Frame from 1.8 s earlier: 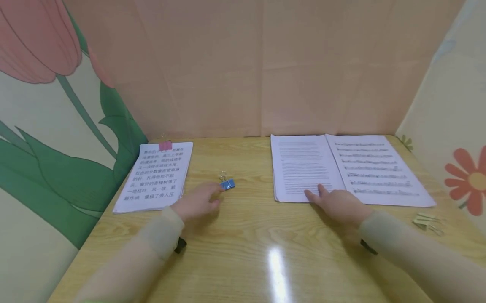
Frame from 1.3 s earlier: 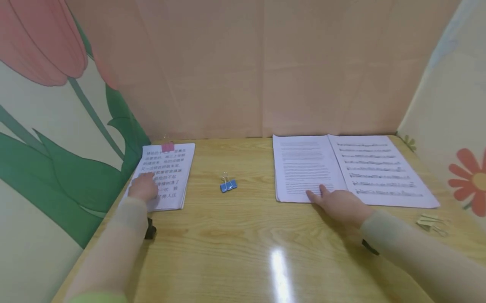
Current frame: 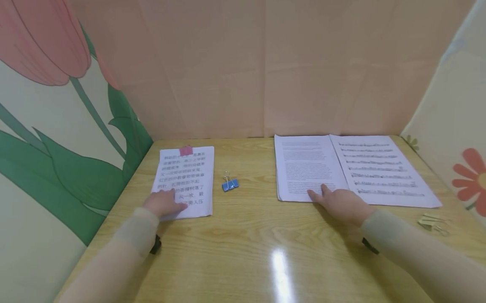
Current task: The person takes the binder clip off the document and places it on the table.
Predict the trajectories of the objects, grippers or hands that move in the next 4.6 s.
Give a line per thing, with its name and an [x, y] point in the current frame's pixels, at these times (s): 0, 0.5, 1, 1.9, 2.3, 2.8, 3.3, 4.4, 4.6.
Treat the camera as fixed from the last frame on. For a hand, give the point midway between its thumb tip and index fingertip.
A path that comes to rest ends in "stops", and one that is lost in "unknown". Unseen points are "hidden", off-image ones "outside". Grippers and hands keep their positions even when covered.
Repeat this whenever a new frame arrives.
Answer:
document with large Chinese text: [183, 181] [194, 189] [207, 197] [211, 202] [211, 203] [211, 203] [208, 205] [233, 206] [241, 207]
pink binder clip: [186, 151] [198, 155] [210, 161] [213, 163] [213, 163] [213, 163] [209, 162] [230, 151] [237, 152]
blue binder clip: [230, 184] [234, 185] [245, 186] [250, 187] [250, 187] [250, 187] [250, 187] hidden hidden
left hand: [189, 200] [200, 208] [212, 218] [205, 169] [200, 160] [201, 165] [195, 161] [214, 154] [219, 154]

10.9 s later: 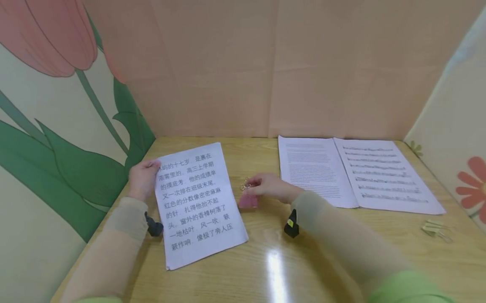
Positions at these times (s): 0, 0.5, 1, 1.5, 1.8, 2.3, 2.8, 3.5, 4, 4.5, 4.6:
pink binder clip: [248, 200] [244, 191] [246, 186] [245, 186] [246, 186] [246, 187] stops
blue binder clip: [256, 181] [259, 173] [263, 165] stops
left hand: [167, 160] [167, 161] [167, 161] [168, 163] [171, 164] [171, 166] [172, 166] [172, 167] [172, 170] [173, 174] [185, 181]
right hand: [253, 189] [251, 178] [255, 174] [255, 175] [256, 176] [257, 176] [258, 177] [245, 223] stops

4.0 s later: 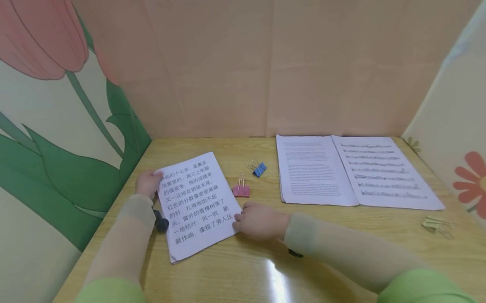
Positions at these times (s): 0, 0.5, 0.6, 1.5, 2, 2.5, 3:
document with large Chinese text: [197, 205] [198, 204] [197, 204] [196, 203] [195, 198] [191, 186] [188, 176]
left hand: [169, 173] [171, 177] [183, 184] [217, 244] [212, 240] [201, 222] [191, 208]
right hand: [246, 230] [245, 229] [244, 229] [244, 228] [242, 231] [227, 228] [215, 214]

